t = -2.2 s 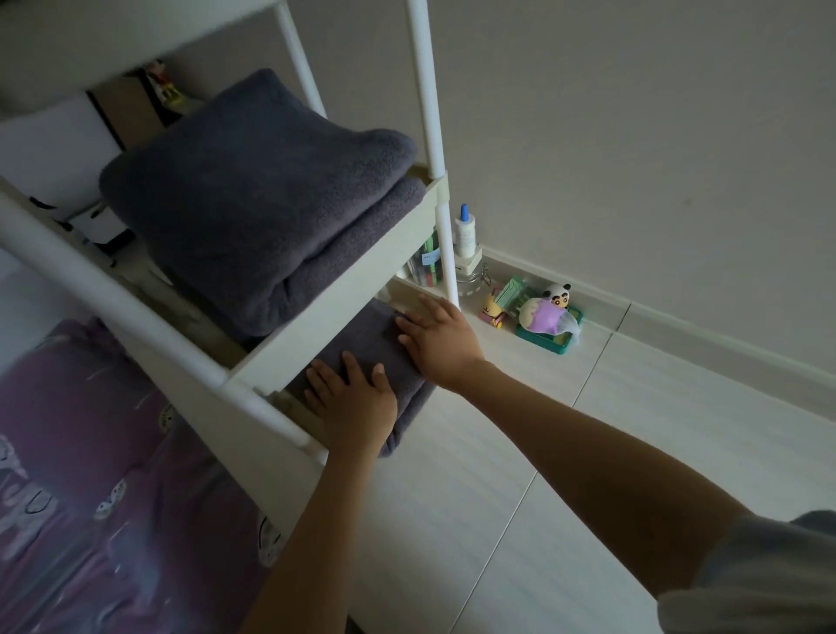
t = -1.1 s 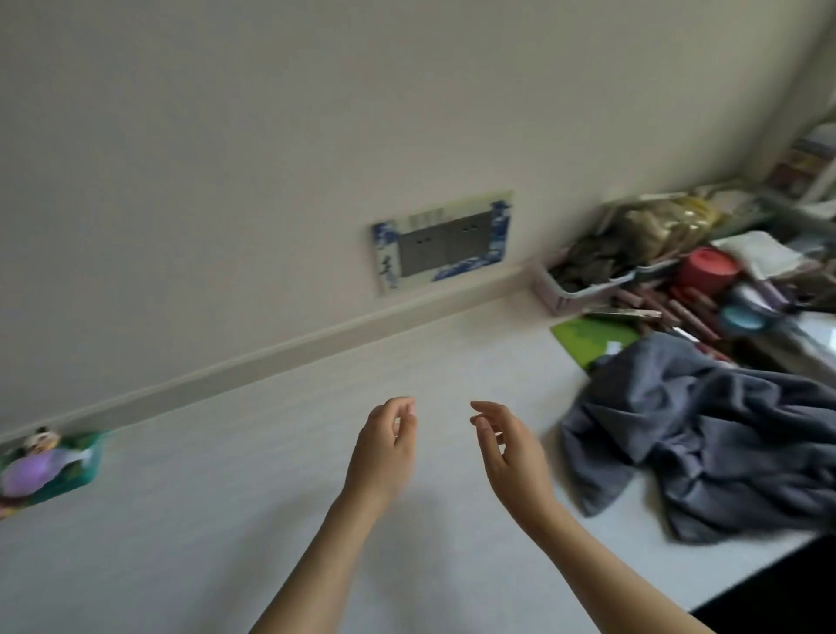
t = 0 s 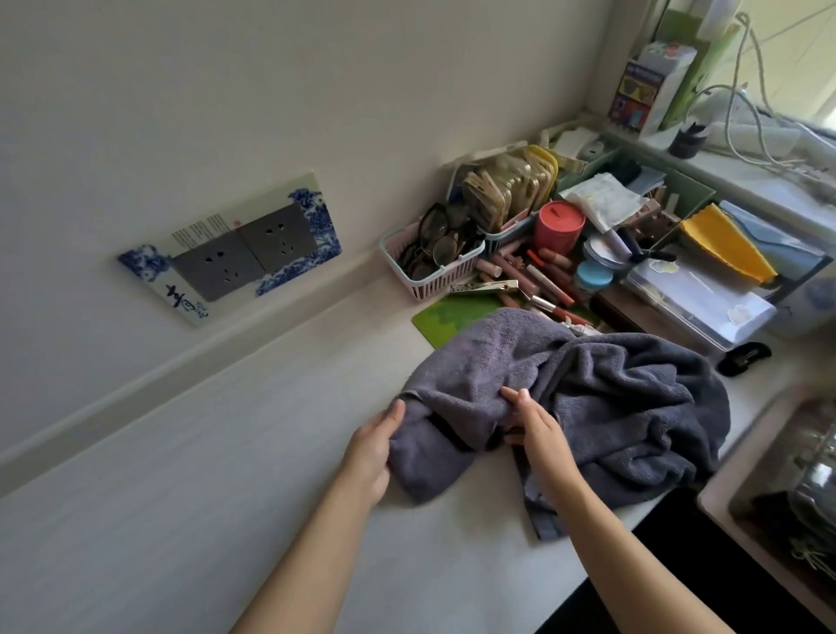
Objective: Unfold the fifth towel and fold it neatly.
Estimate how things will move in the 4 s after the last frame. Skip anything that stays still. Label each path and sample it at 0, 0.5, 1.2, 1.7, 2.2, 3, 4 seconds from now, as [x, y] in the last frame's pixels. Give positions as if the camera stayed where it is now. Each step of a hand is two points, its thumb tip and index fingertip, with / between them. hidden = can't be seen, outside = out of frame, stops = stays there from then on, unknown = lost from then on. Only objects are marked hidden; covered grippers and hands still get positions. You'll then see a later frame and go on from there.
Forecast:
gray towel with white label: [575, 405] [404, 498] outside outside outside outside outside
left hand: [403, 403]/[420, 410] [123, 456]/[163, 452] outside outside outside outside outside
right hand: [520, 390]/[495, 386] [328, 383]/[296, 396] outside outside outside [80, 477]/[103, 482] outside/[102, 623]

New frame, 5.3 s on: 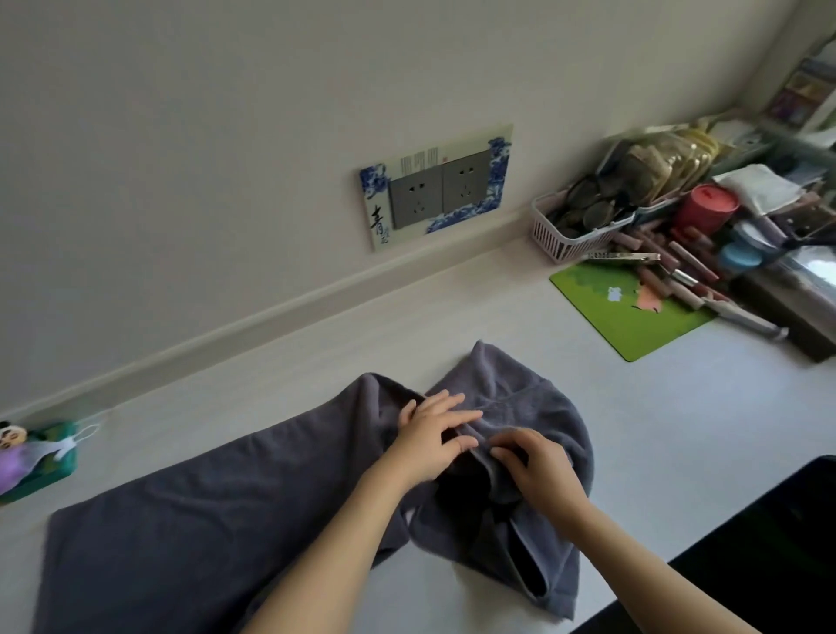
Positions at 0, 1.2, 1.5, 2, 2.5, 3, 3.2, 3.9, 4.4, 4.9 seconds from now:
gray towel with white label: [346, 477] [482, 424] [504, 433] [529, 435] [529, 432] [597, 396] [625, 393] [667, 322] [613, 362] [363, 510]
left hand: [476, 433]/[481, 406] [461, 284]/[455, 289] [541, 354]/[542, 352] [583, 407]/[572, 392] [576, 363]/[567, 361] [666, 268]/[658, 271] [711, 311]/[706, 294] [718, 152]/[692, 174] [622, 170]/[610, 182] [267, 298]/[286, 318]
right hand: [495, 450]/[490, 446] [586, 324]/[581, 322] [588, 380]/[583, 370] [682, 433]/[646, 406] [676, 456]/[672, 452] [732, 289]/[717, 301] [727, 283]/[713, 294] [803, 307]/[796, 314] [779, 264]/[771, 276] [371, 454]/[397, 471]

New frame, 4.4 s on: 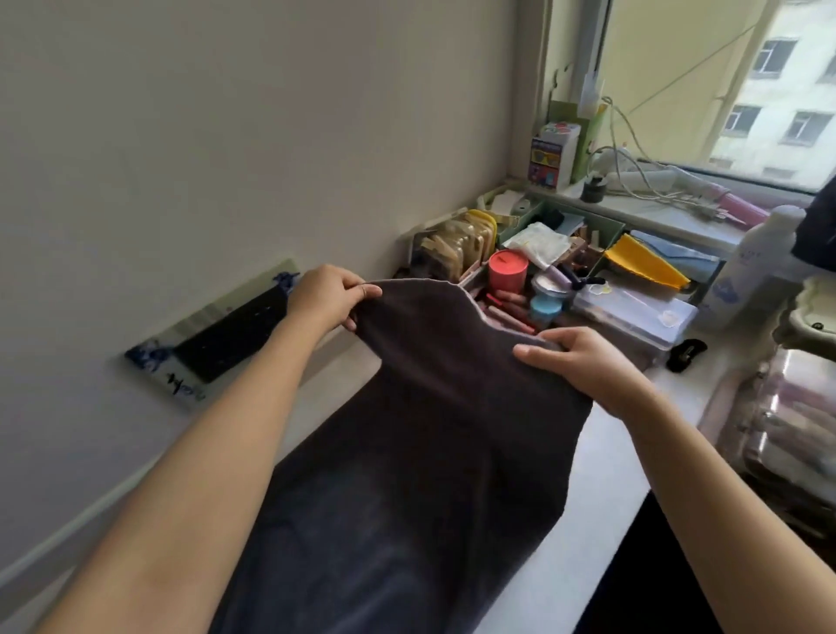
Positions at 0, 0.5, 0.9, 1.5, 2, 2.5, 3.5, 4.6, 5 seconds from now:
gray towel with white label: [411, 484] outside outside outside outside outside outside outside outside
left hand: [378, 288]/[375, 298] outside outside outside outside outside outside outside outside
right hand: [509, 351]/[514, 358] outside outside outside outside outside outside outside outside

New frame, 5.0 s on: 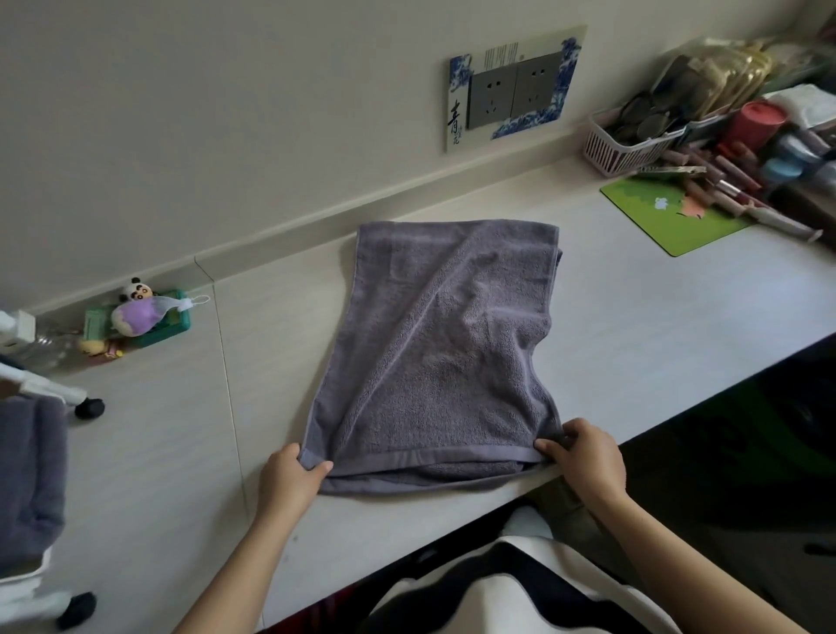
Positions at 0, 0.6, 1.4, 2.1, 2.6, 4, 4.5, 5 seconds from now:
gray towel with white label: [441, 353] [441, 307] [493, 187] [452, 183] [440, 266] [460, 238] [482, 228] [487, 221]
left hand: [328, 461]/[301, 471] [305, 384]/[300, 371] [326, 191]/[278, 127] [231, 70]/[230, 56] [253, 227]/[243, 228] [267, 204]/[266, 203] [280, 229]/[269, 209] [304, 228]/[309, 240]
right hand: [535, 439]/[559, 437] [545, 301]/[540, 305] outside/[657, 39] outside [585, 106]/[586, 95] [599, 2]/[603, 16] outside outside

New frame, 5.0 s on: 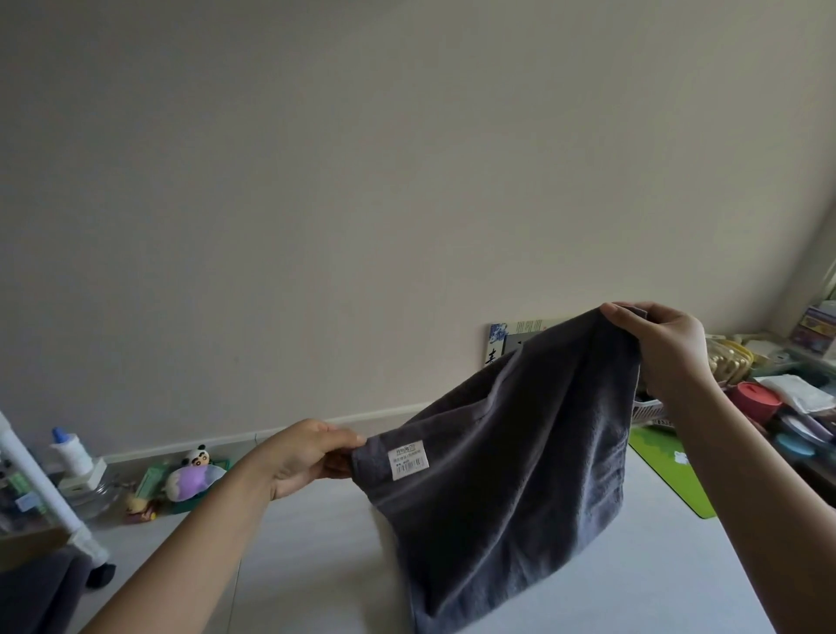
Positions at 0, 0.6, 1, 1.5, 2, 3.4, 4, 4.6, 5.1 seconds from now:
gray towel with white label: [512, 471] [503, 471] [452, 434] [437, 352] [450, 375] [529, 564] [489, 537] [490, 543] [486, 537]
left hand: [370, 447]/[371, 456] [329, 445]/[339, 431] [294, 309]/[306, 303] [268, 230]/[285, 224] [286, 232]/[301, 229] [358, 605]/[369, 588] [378, 536]/[373, 538] [376, 571]/[372, 582] [446, 625]/[430, 630]
right hand: [601, 305]/[606, 308] [592, 313]/[597, 314] [571, 295]/[567, 285] [576, 233]/[573, 234] [592, 232]/[589, 236] [650, 505]/[652, 513] [568, 497]/[570, 500] [570, 506]/[579, 509] [580, 580]/[575, 576]

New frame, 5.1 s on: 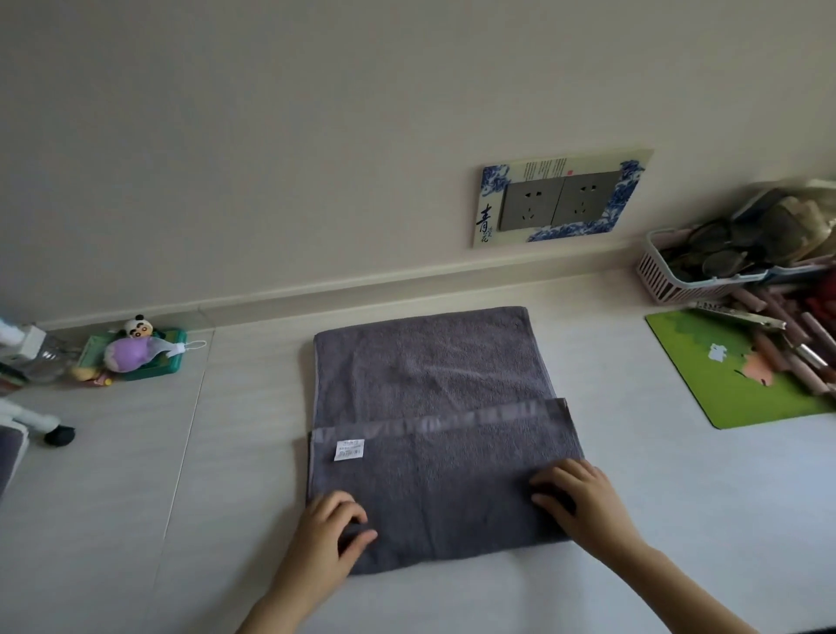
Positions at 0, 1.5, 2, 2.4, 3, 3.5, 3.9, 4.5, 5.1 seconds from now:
gray towel with white label: [438, 438] [427, 421] [424, 405] [426, 414] [430, 445] [400, 334] [412, 419] [417, 419] [455, 408]
left hand: [373, 524]/[362, 521] [299, 355]/[318, 373] [307, 379]/[286, 361] [373, 390]/[360, 374] [370, 407]/[350, 398] [330, 362]/[318, 341] [340, 445]/[329, 456] [339, 419]/[317, 424] [429, 361]/[391, 318]
right hand: [534, 494]/[533, 485] [510, 328]/[507, 346] [520, 352]/[533, 325] [478, 376]/[487, 358] [472, 390]/[487, 378] [479, 336]/[487, 314] [474, 427]/[489, 432] [411, 395]/[413, 368] [518, 365]/[483, 359]

